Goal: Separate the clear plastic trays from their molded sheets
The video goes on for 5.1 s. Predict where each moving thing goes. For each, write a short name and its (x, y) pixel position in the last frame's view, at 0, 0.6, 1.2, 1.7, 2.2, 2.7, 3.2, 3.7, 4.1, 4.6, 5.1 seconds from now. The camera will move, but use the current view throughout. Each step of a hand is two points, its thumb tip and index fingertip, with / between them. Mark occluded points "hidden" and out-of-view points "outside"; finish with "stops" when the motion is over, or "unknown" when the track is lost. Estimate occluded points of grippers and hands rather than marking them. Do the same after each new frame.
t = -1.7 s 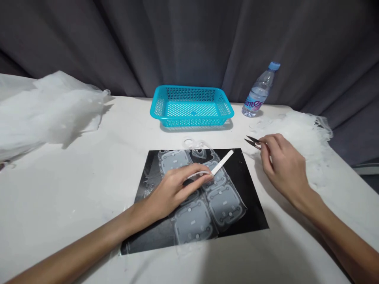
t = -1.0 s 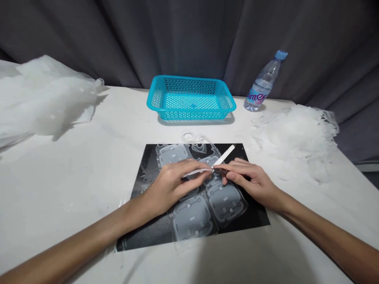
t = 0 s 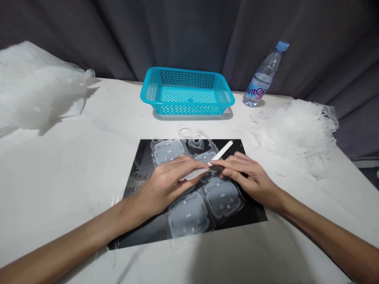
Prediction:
pink-handled thread snips: (218, 169) (218, 168) (219, 169) (218, 169) (220, 167) (239, 140) (244, 140) (243, 140) (241, 142) (244, 149) (244, 149)
white craft knife: (221, 153) (221, 153) (221, 153) (221, 153) (221, 153) (221, 153) (221, 153) (221, 153) (221, 153) (210, 163) (213, 169)
clear plastic tray: (194, 174) (193, 173) (193, 174) (193, 175) (193, 174) (192, 174) (192, 168) (191, 169) (195, 169) (176, 119) (187, 85)
left hand: (201, 176)/(210, 170) (202, 176)/(210, 171) (203, 176)/(211, 171) (202, 178)/(211, 172) (203, 178)/(211, 171) (202, 177)/(210, 171) (203, 171)/(204, 168) (201, 173)/(201, 170) (200, 173)/(199, 172) (186, 107)/(182, 116) (178, 167)/(172, 150)
right hand: (223, 171)/(210, 164) (224, 170)/(209, 166) (224, 171)/(208, 162) (223, 171)/(208, 162) (225, 168)/(211, 165) (240, 144)/(230, 140) (243, 141)/(239, 134) (243, 144)/(240, 134) (243, 146)/(240, 136) (224, 158)/(216, 155) (219, 169)/(215, 162)

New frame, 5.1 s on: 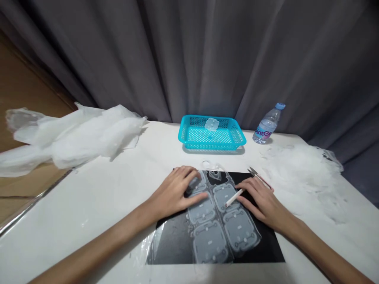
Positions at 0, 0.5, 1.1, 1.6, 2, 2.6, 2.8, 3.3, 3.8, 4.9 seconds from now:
white craft knife: (235, 196) (262, 232) (233, 196) (225, 213) (225, 220) (220, 223) (221, 222) (225, 212) (222, 220) (220, 220)
clear plastic tray: (196, 183) (204, 185) stops
molded sheet of clear trays: (218, 215) (219, 219) (220, 219) stops
left hand: (206, 192)/(201, 177) (211, 209)/(216, 182) (207, 208)/(210, 184) (205, 209)/(205, 190) stops
right hand: (239, 197)/(236, 191) (240, 219)/(253, 224) (211, 194)/(210, 195) (207, 201)/(204, 203) (208, 203)/(204, 206) (206, 202)/(203, 206) (206, 203)/(205, 208) (208, 202)/(206, 205) (206, 205)/(204, 208) (205, 202)/(204, 207)

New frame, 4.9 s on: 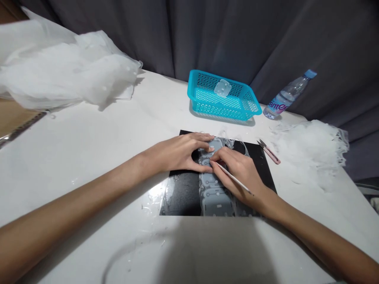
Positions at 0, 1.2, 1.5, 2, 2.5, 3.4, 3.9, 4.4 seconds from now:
white craft knife: (233, 178) (239, 173) (241, 172) (236, 178) (242, 167) (245, 167) (243, 169) (250, 162)
right hand: (215, 162)/(214, 167) (219, 164)/(216, 167) (219, 165)/(216, 168) (216, 168)/(212, 169) (221, 163)/(217, 166) (224, 163)/(219, 166) (221, 164)/(218, 167) (228, 161)/(224, 163)

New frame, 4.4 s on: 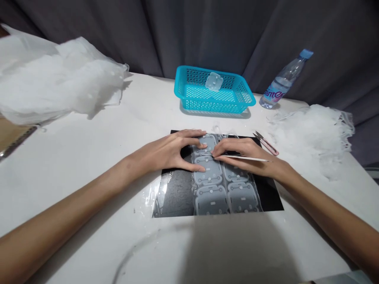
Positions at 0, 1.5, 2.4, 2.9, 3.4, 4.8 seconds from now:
white craft knife: (241, 158) (241, 157) (233, 167) (218, 170) (217, 169) (221, 164)
left hand: (205, 173)/(206, 148) (201, 171)/(205, 147) (201, 171)/(204, 146) (204, 168)/(201, 140) (206, 150)/(197, 159) (196, 137)/(181, 154)
right hand: (219, 159)/(215, 162) (218, 158)/(215, 159) (216, 151)/(206, 148) (207, 152)/(205, 152) (206, 151)/(204, 149) (203, 159)/(208, 147)

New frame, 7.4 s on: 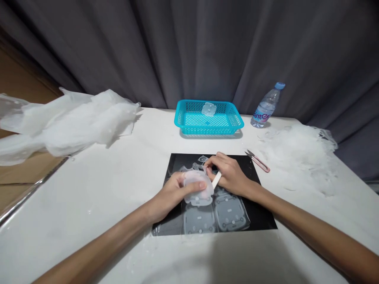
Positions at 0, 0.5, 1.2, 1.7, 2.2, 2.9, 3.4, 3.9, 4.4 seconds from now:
white craft knife: (217, 178) (215, 191) (218, 193) (236, 148) (213, 209) (211, 181) (213, 181) (215, 173) (223, 175)
clear plastic tray: (197, 188) (195, 172) (198, 173) (221, 155) (197, 181) (192, 197) (191, 195) (193, 189) (193, 187)
right hand: (208, 168)/(207, 171) (206, 184)/(197, 177) (204, 181)/(202, 176) (225, 146)/(226, 154) (200, 187)/(195, 186) (192, 185)/(196, 177) (202, 182)/(202, 183) (206, 168)/(207, 171) (204, 179)/(201, 172)

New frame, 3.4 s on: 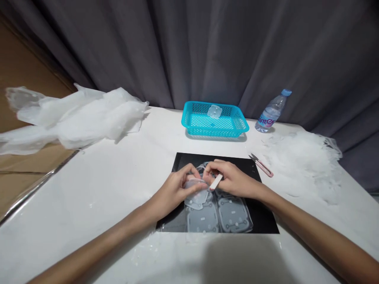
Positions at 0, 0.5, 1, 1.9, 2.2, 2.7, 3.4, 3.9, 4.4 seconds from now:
white craft knife: (217, 181) (219, 173) (227, 176) (229, 171) (235, 192) (235, 192) (228, 193) (239, 114) (268, 174)
clear plastic tray: (196, 193) (198, 188) (198, 186) (201, 192) (195, 185) (193, 186) (195, 185) (221, 115) (226, 119)
molded sheet of clear trays: (216, 199) (216, 199) (216, 199) (216, 199) (216, 199) (216, 199) (216, 199) (213, 197) (211, 193)
left hand: (207, 184)/(198, 180) (205, 181)/(200, 177) (208, 181)/(205, 177) (215, 192)/(206, 184) (203, 188)/(200, 180) (204, 190)/(202, 184) (202, 186)/(197, 175) (211, 206)/(215, 180) (215, 192)/(216, 175)
right hand: (206, 181)/(207, 182) (210, 168)/(212, 171) (210, 178)/(206, 171) (217, 164)/(214, 154) (213, 190)/(211, 183) (212, 188)/(211, 185) (210, 179)/(211, 180) (236, 107)/(233, 109) (242, 170)/(242, 175)

